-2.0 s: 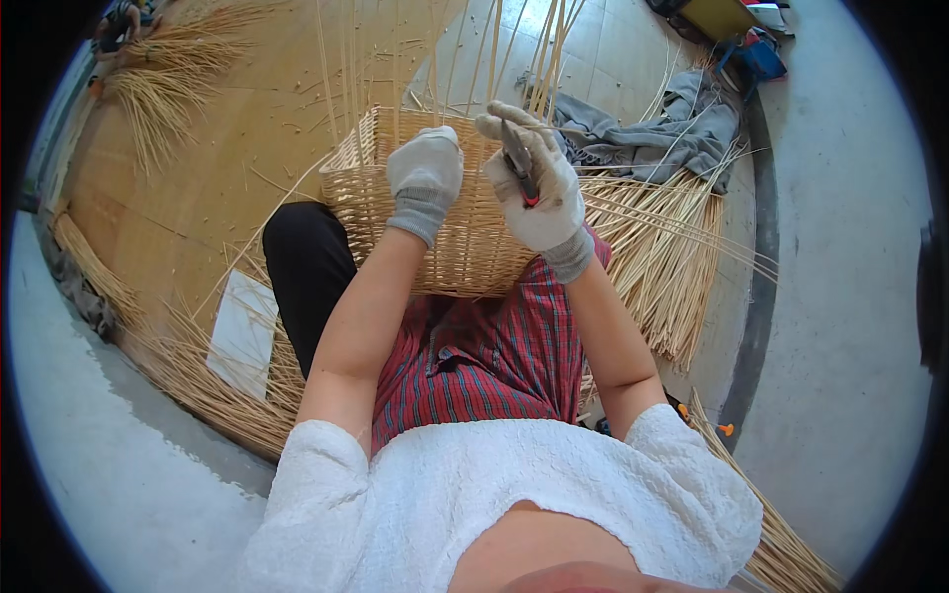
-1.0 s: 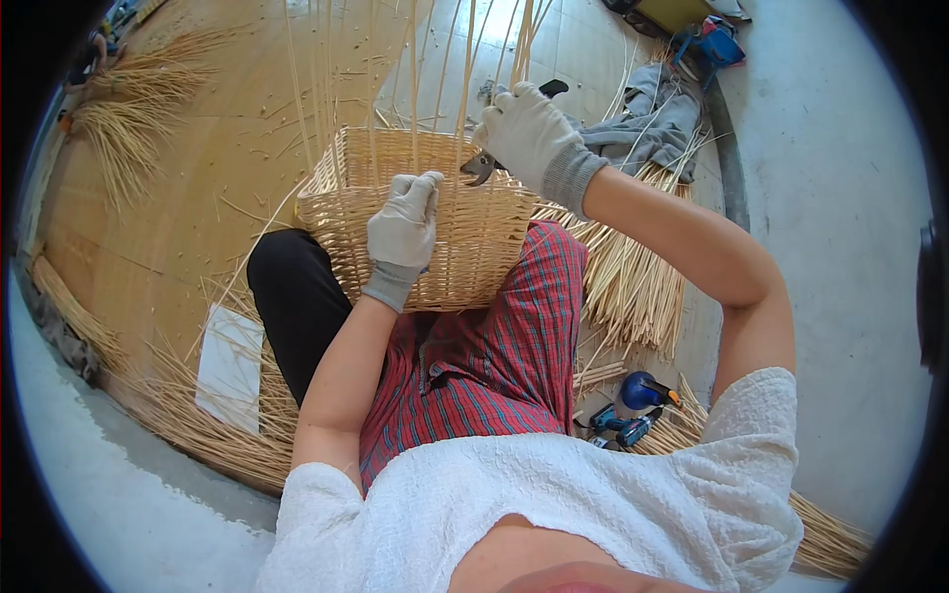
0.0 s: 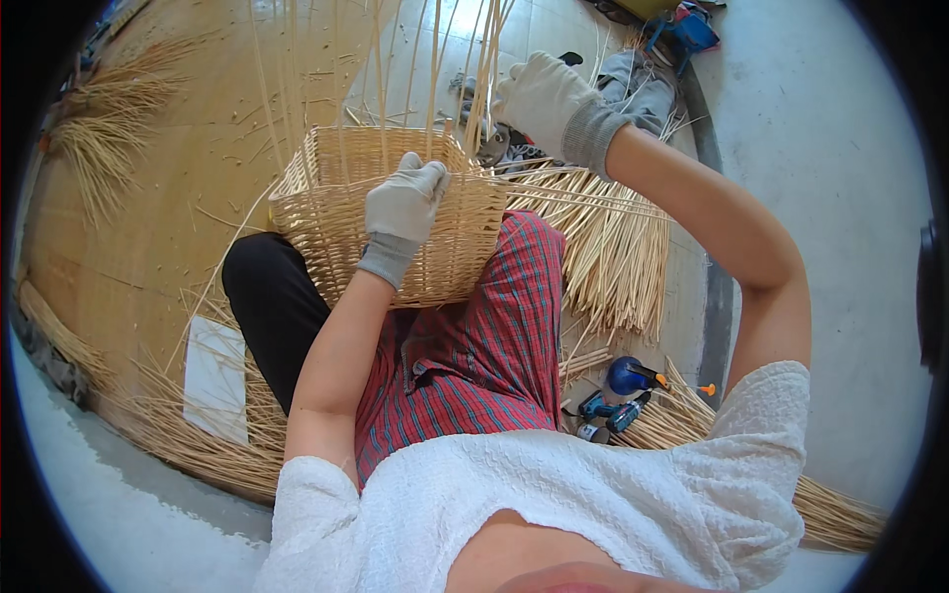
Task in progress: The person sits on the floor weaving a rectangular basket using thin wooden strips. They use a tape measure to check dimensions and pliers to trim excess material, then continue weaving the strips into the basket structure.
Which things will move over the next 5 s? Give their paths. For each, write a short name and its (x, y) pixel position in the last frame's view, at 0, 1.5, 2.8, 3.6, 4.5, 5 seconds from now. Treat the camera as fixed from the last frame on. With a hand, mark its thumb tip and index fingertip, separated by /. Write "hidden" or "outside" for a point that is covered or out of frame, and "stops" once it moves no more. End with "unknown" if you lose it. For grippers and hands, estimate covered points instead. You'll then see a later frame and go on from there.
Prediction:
red-handled cutting pliers: (501, 113) (561, 149) (546, 221) (522, 299) (534, 240) (489, 168)
blue and white tape measure: hidden (374, 255) hidden (476, 330) (406, 307) (440, 255)
left hand: (445, 178)/(436, 175) (433, 198)/(448, 172) (464, 217)/(471, 186) (496, 323)/(481, 279) (424, 300)/(405, 301) (436, 208)/(450, 221)
right hand: (531, 115)/(520, 110) (585, 144)/(560, 129) (521, 246)/(516, 235) (482, 319)/(490, 293) (500, 252)/(505, 248) (474, 188)/(496, 172)

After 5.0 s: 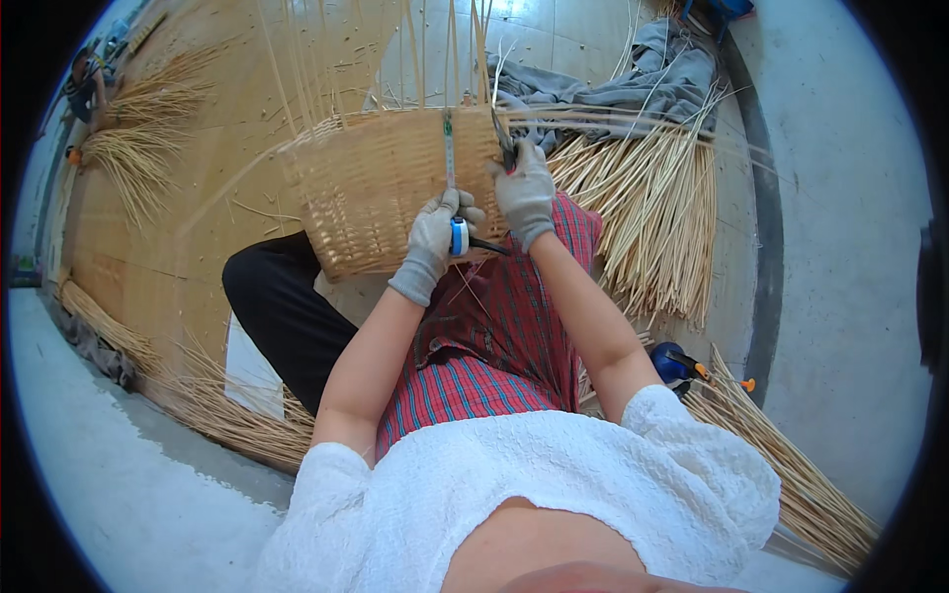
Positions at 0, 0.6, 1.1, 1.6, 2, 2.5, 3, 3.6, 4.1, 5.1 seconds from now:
rectangular wicker basket: (400, 187) (402, 144) (402, 147) (400, 147) (400, 149) (401, 151) (404, 170) (399, 178) (399, 183) (407, 182)
red-handled cutting pliers: (506, 145) (496, 83) (500, 93) (499, 88) (501, 90) (506, 95) (504, 121) (520, 187) (390, 140) (462, 78)
blue and white tape measure: (458, 236) (475, 266) (430, 262) (437, 283) (422, 274) (424, 272) (429, 285) (384, 237) (333, 182) hidden
left hand: (452, 188)/(467, 201) (466, 226)/(468, 221) (414, 219)/(429, 222) (421, 241)/(431, 242) (406, 234)/(417, 237) (411, 233)/(415, 231) (415, 241)/(422, 247) (402, 109)/(392, 107) (333, 120)/(335, 125) (380, 127)/(371, 124)
right hand: (491, 166)/(513, 148) (488, 102)/(508, 89) (490, 108)/(510, 97) (492, 105)/(512, 95) (494, 105)/(513, 92) (495, 108)/(513, 96) (501, 134)/(515, 110) (496, 193)/(532, 154) (414, 164)/(419, 108) (501, 83)/(473, 64)

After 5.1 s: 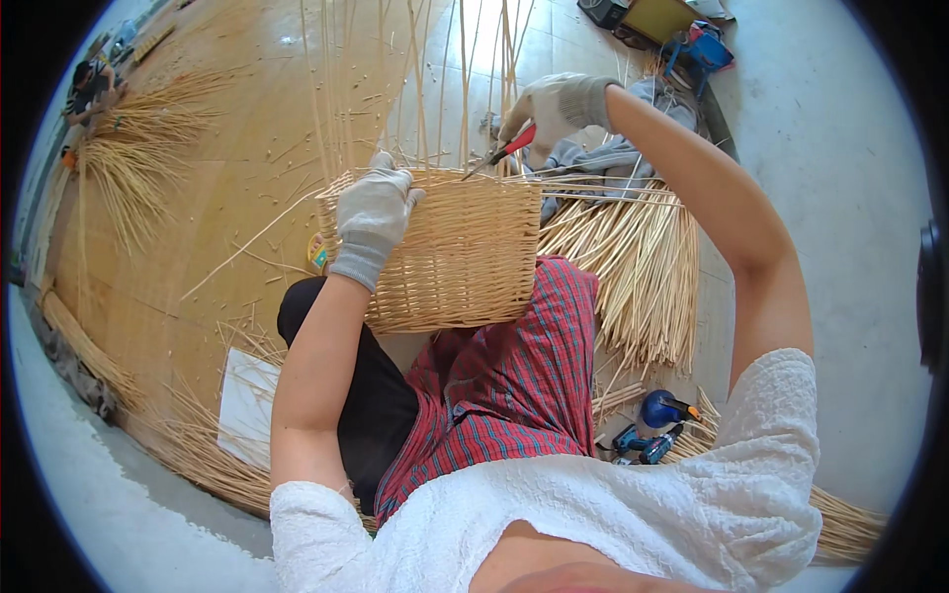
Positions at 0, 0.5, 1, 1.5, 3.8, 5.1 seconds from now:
rectangular wicker basket: (440, 249) (431, 244) (448, 242) (434, 246) (432, 221) (430, 268)
red-handled cutting pliers: (501, 153) (527, 124) (531, 173) (548, 123) (529, 197) (519, 288)
left hand: (415, 191)/(404, 187) (507, 179)/(505, 171) (461, 197)/(452, 185) (462, 209)/(473, 179) (391, 294)/(406, 303) (342, 252)/(323, 231)
right hand: (540, 162)/(509, 139) (533, 151)/(544, 120) (554, 187)/(548, 153) (562, 143)/(560, 124) (513, 222)/(518, 207) (508, 306)/(547, 275)

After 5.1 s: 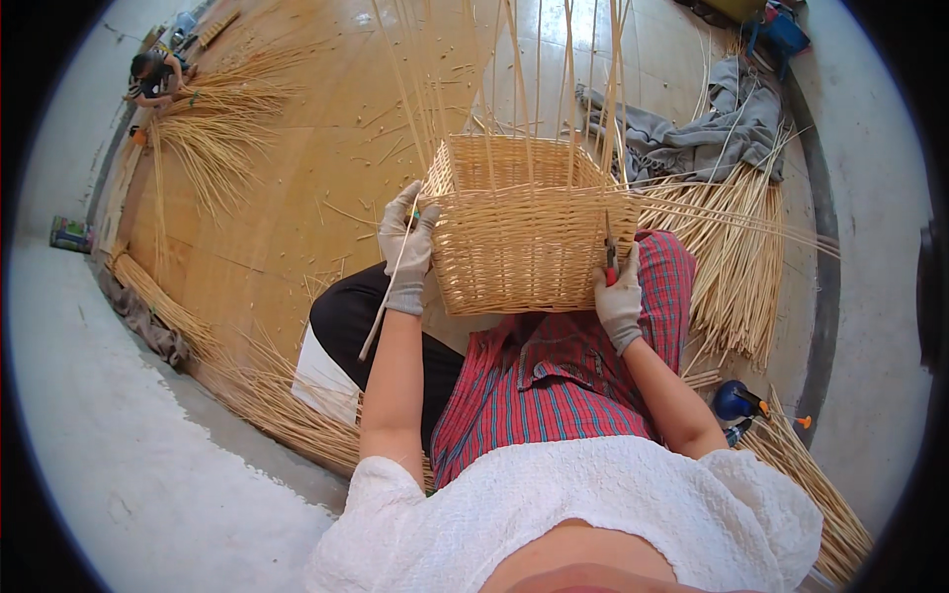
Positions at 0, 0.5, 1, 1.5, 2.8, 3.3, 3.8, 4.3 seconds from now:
red-handled cutting pliers: (611, 255) (568, 228) (529, 256) (531, 234) (680, 309) hidden hidden hidden
blue and white tape measure: hidden (426, 225) (432, 252) (436, 250) hidden hidden hidden (678, 159)
left hand: (438, 207)/(419, 187) (440, 207)/(440, 184) (457, 208)/(441, 209) (462, 207)/(444, 207) (480, 217)/(477, 176) (549, 277)/(548, 254) (615, 289)/(609, 271) (398, 154)/(403, 171)
right hand: (599, 272)/(638, 244) (541, 259)/(552, 227) (508, 289)/(519, 273) (511, 260)/(517, 260) (676, 313)/(683, 316) (643, 349)/(659, 350) (604, 298)/(582, 271) (653, 160)/(666, 152)

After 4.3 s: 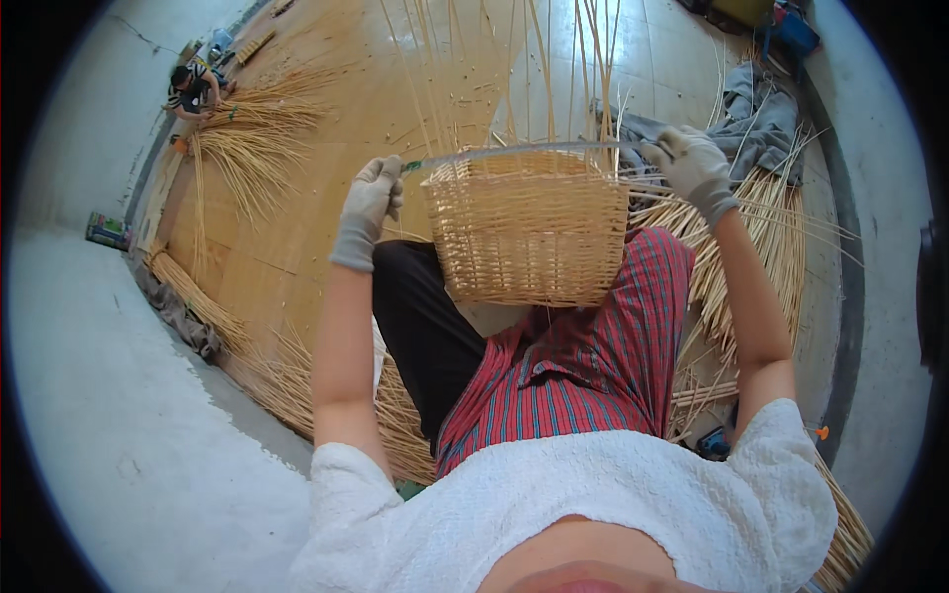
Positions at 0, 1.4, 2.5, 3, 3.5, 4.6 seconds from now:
rectangular wicker basket: (526, 227) (526, 227) (526, 227) (526, 227) (525, 219) (583, 250)
blue and white tape measure: (663, 153) (662, 173) hidden hidden hidden hidden
left hand: (409, 161)/(415, 176) (400, 165)/(403, 180) (584, 337)/(586, 329) (580, 342)/(574, 333) (577, 317)/(575, 312) (620, 230)/(616, 189)
right hand: (641, 157)/(657, 150) (656, 170)/(664, 165) (652, 252)/(650, 250) (629, 255)/(634, 251) (618, 257)/(626, 246) (663, 265)/(662, 261)

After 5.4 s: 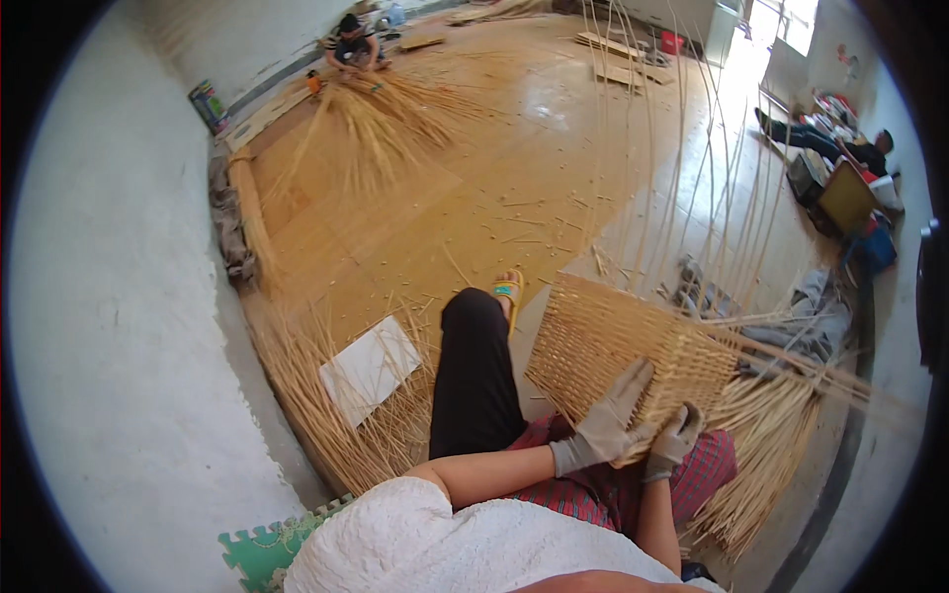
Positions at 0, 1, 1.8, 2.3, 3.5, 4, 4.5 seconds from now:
rectangular wicker basket: (627, 363) (565, 340) (571, 346) (589, 355) (593, 357) (590, 359) (597, 360)
left hand: (652, 422)/(645, 362) (494, 333)/(485, 306) (615, 326)/(599, 328) (633, 339)/(617, 342) (555, 356)/(557, 312) (546, 358)/(562, 322) (544, 353)/(568, 322)
right hand: (684, 409)/(686, 404) (631, 356)/(664, 320) (620, 351)/(622, 334) (637, 383)/(650, 351) (611, 368)/(618, 357) (633, 303)/(635, 295) (648, 347)/(658, 332)

